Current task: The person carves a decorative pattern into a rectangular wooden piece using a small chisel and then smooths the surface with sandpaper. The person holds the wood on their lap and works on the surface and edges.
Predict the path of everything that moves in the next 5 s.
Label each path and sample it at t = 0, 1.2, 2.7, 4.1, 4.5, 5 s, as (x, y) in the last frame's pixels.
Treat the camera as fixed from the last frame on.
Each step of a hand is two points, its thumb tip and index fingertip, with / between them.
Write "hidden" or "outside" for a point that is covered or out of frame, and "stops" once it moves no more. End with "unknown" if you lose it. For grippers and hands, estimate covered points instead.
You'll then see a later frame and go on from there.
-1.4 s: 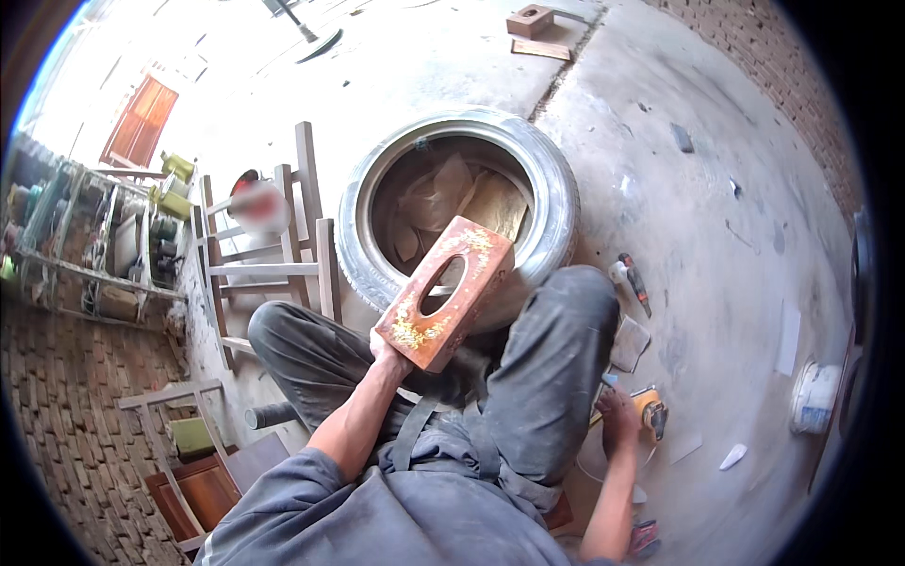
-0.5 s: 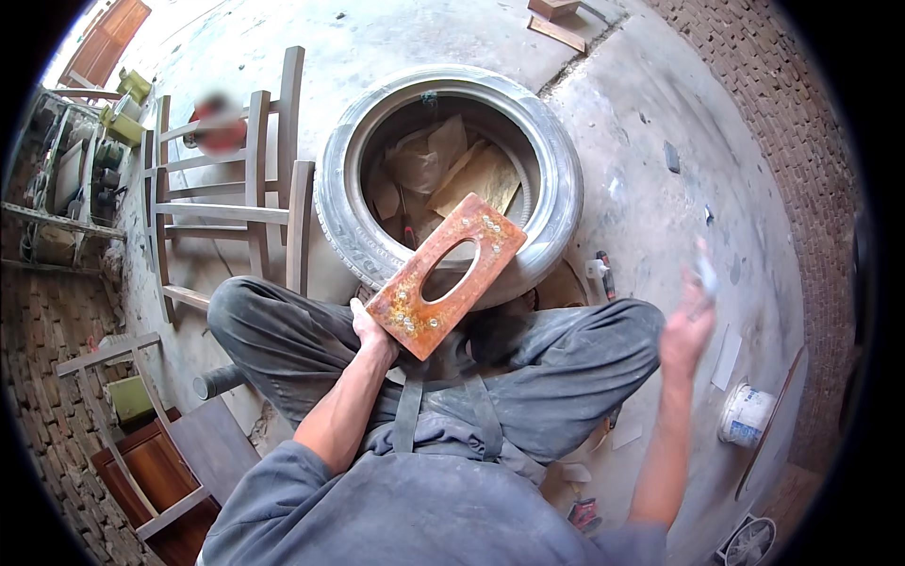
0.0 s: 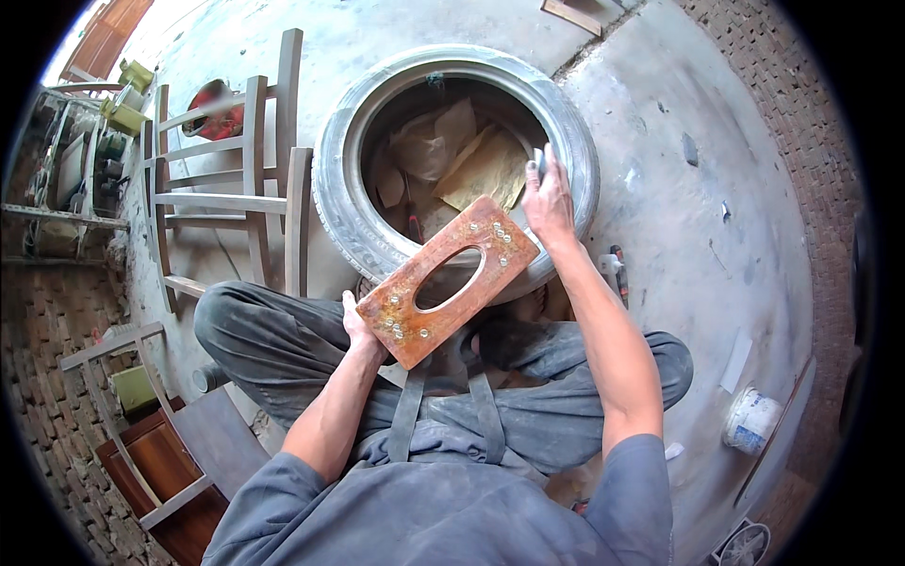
folded blue and white sandpaper: (540, 164) hidden (581, 326) hidden (563, 332) (531, 341)
right hand: (529, 164)/(549, 146) (521, 320)/(503, 245) (579, 294)/(565, 259) (569, 280)/(574, 221) (570, 293)/(554, 252) (511, 297)/(508, 226)

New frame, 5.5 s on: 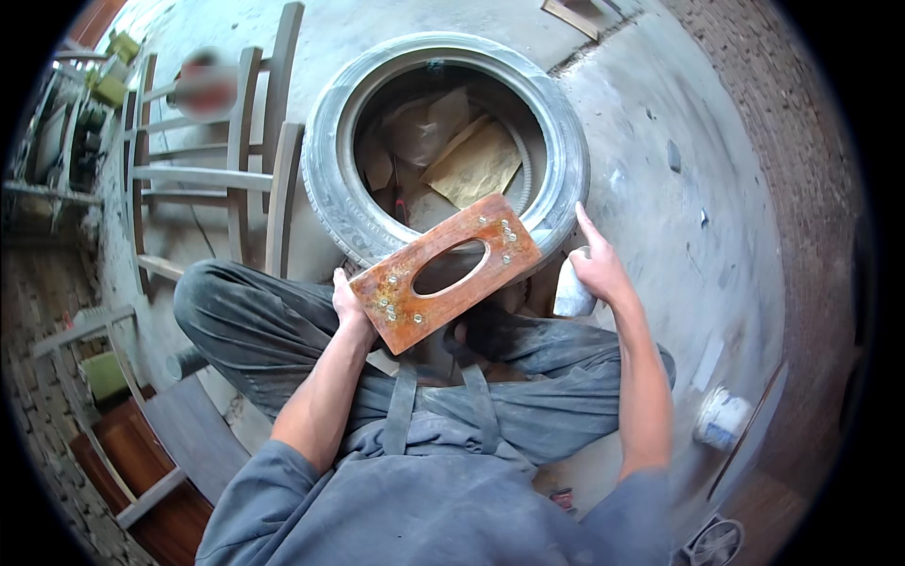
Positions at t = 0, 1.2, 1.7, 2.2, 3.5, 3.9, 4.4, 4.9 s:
wooden tissue box with floral inlay: (447, 272) (465, 285) (468, 338) (449, 315) (444, 297) stops
folded blue and white sandpaper: (573, 291) (457, 296) (506, 249) (462, 277) (422, 304) (415, 323) (409, 342) (435, 305)
left hand: (335, 266)/(378, 262) (351, 288)/(397, 285) (353, 315)/(394, 322) (347, 314)/(385, 313) (341, 313)/(383, 301) stops
right hand: (570, 259)/(569, 207) (487, 317)/(467, 284) (506, 277)/(489, 239) (454, 301)/(438, 265) (418, 346)/(403, 307) (431, 345)/(411, 305) (424, 361)/(403, 319) (431, 339)/(419, 294)

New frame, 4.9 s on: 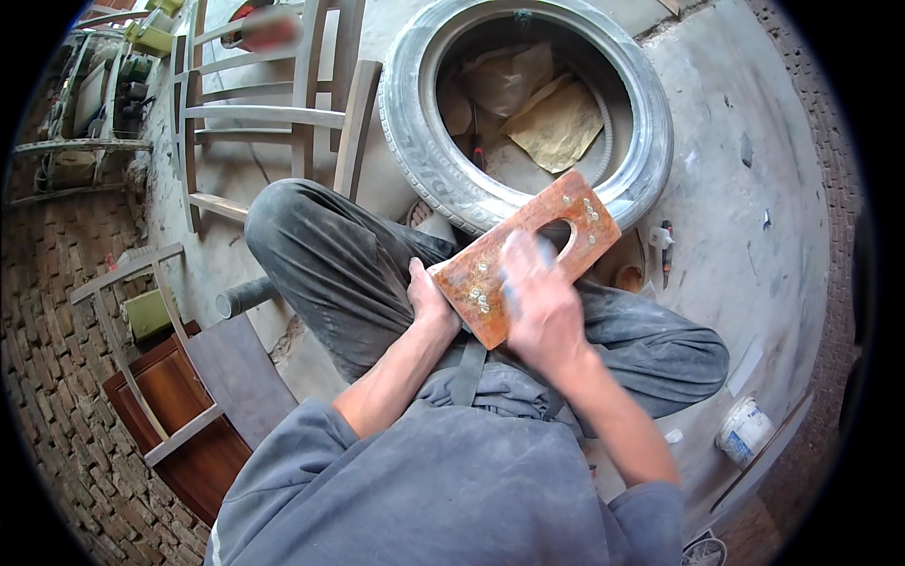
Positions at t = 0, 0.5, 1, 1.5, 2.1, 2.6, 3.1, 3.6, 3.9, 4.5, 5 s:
wooden tissue box with floral inlay: (526, 258) (525, 256) (522, 257) (521, 246) (532, 232) (524, 230) (530, 232) stops
folded blue and white sandpaper: (522, 263) (498, 267) (546, 230) (561, 208) (540, 276) (540, 274) (484, 311) (479, 307) (468, 308) (502, 275) (490, 300)
left hand: (414, 255)/(458, 254) (414, 259)/(462, 255) (410, 258)/(460, 253) (410, 250)/(455, 247) (449, 244)/(471, 230) (448, 242)/(465, 228) (449, 246)/(468, 232) (439, 251)/(474, 240) (433, 254)/(476, 241) (433, 250)/(467, 240) (451, 246)/(470, 233)
right hand: (512, 298)/(507, 250) (499, 295)/(495, 248) (528, 273)/(522, 227) (545, 226)/(551, 185) (532, 311)/(533, 265) (538, 301)/(542, 258) (501, 329)/(499, 286) (485, 323)/(488, 278) (477, 320)/(487, 273) (484, 307)/(493, 261) (503, 320)/(502, 275)

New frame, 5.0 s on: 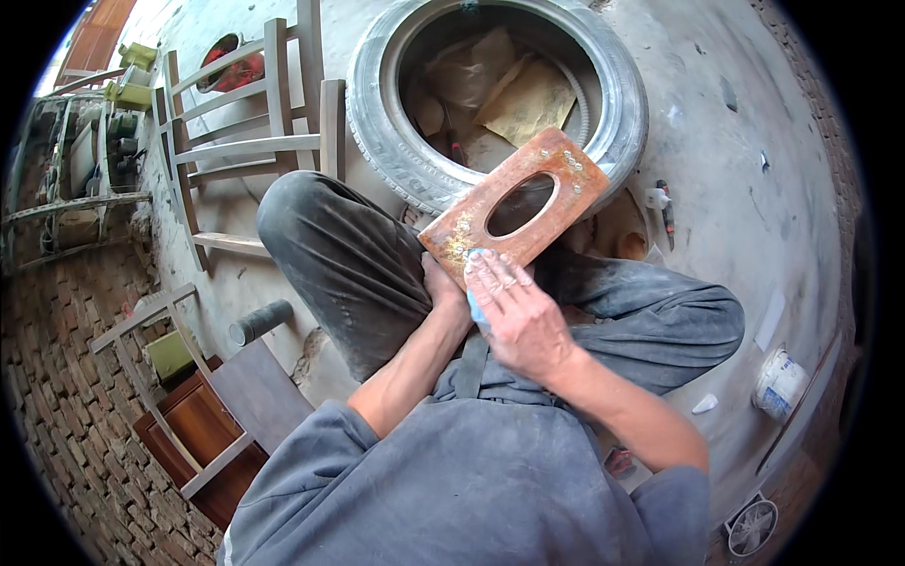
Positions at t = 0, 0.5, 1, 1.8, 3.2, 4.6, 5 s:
wooden tissue box with floral inlay: (516, 211) (516, 211) (514, 212) (509, 211) (538, 209) (538, 213) (546, 210)
folded blue and white sandpaper: (478, 286) (492, 291) (531, 260) (494, 300) (489, 296) (478, 223) (445, 245)
left hand: (439, 241)/(456, 226) (441, 238)/(455, 223) (436, 240)/(450, 225) (438, 236)/(451, 218) (435, 241)/(466, 234) stops
right hand: (495, 303)/(486, 258) (508, 315)/(489, 274) (529, 302)/(510, 261) (522, 306)/(509, 266) (500, 318)/(472, 271) (485, 251)/(456, 210) (464, 259)/(438, 221)

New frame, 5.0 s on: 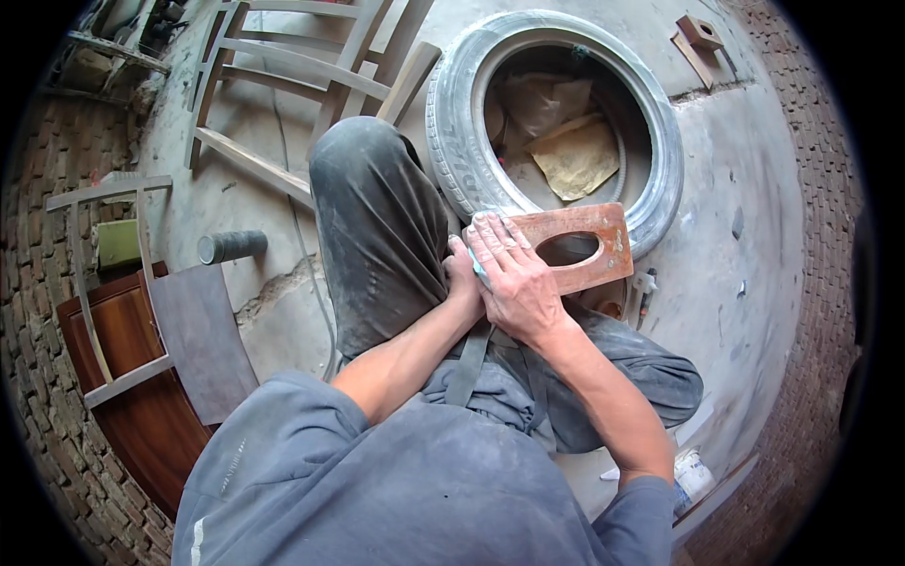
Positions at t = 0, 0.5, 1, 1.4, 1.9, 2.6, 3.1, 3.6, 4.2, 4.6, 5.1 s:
folded blue and white sandpaper: (481, 249) (524, 244) (509, 259) (526, 261) (525, 277) (541, 284) (507, 273) (486, 302) (486, 299) (486, 300) (481, 268)
left hand: (449, 236)/(474, 243) (447, 233)/(478, 234) (446, 234)/(473, 251) (446, 236)/(473, 244) (445, 232)/(477, 245) (448, 234)/(480, 239) (449, 232)/(483, 246) (453, 236)/(473, 257) (455, 237)/(478, 264) stops
right hand: (492, 269)/(485, 225) (516, 264)/(510, 221) (516, 280)/(509, 234) (521, 286)/(515, 245) (527, 298)/(523, 255) (521, 311)/(528, 267) (498, 303)/(513, 255) (484, 329)/(492, 279) (480, 321)/(492, 272) (480, 309)/(488, 263) (478, 297)/(491, 249)

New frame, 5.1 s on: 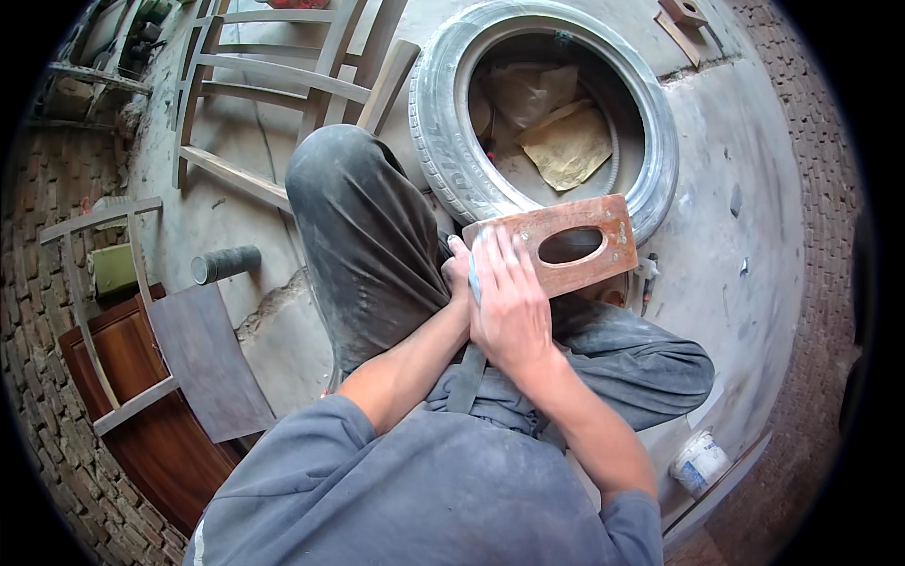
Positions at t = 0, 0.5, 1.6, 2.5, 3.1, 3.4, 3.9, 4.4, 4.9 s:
wooden tissue box with floral inlay: (556, 248) (558, 249) (553, 239) (547, 251) (515, 287) stops
folded blue and white sandpaper: (478, 269) (485, 322) (635, 204) (625, 306) (549, 329) (552, 324) (603, 289) (605, 171) (608, 244)
left hand: (450, 237)/(476, 261) (452, 233)/(481, 249) (456, 215)/(478, 228) (526, 161)/(516, 172) (529, 249)/(513, 219) (537, 281)/(520, 224) (522, 285)/(519, 230) (514, 287)/(516, 232) (515, 283)/(511, 226)
right hand: (478, 299)/(487, 249) (481, 340)/(480, 289) (630, 202)/(622, 221) (619, 310)/(607, 301) (540, 333)/(520, 325) (542, 333)/(552, 305) (591, 310)/(639, 273) (589, 182)/(626, 167) (600, 259)/(634, 227)

